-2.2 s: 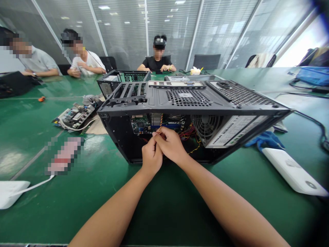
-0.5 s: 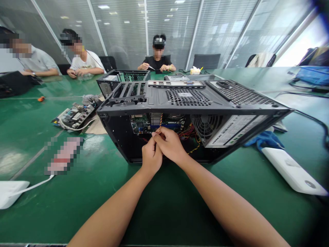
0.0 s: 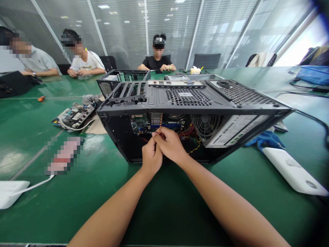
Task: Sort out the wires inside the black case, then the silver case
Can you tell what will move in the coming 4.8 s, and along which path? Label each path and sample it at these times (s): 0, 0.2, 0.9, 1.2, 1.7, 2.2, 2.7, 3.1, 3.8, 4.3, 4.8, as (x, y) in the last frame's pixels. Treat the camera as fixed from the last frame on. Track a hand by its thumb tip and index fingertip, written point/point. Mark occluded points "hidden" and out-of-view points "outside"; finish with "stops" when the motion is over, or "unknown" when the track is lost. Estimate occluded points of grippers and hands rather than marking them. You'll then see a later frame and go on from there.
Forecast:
left hand: (159, 139)/(164, 138) (159, 139)/(164, 138) (160, 139)/(164, 137) (160, 140)/(164, 137) (159, 139)/(164, 140) (157, 140)/(162, 148) (158, 140)/(161, 148) (159, 140)/(159, 142) stops

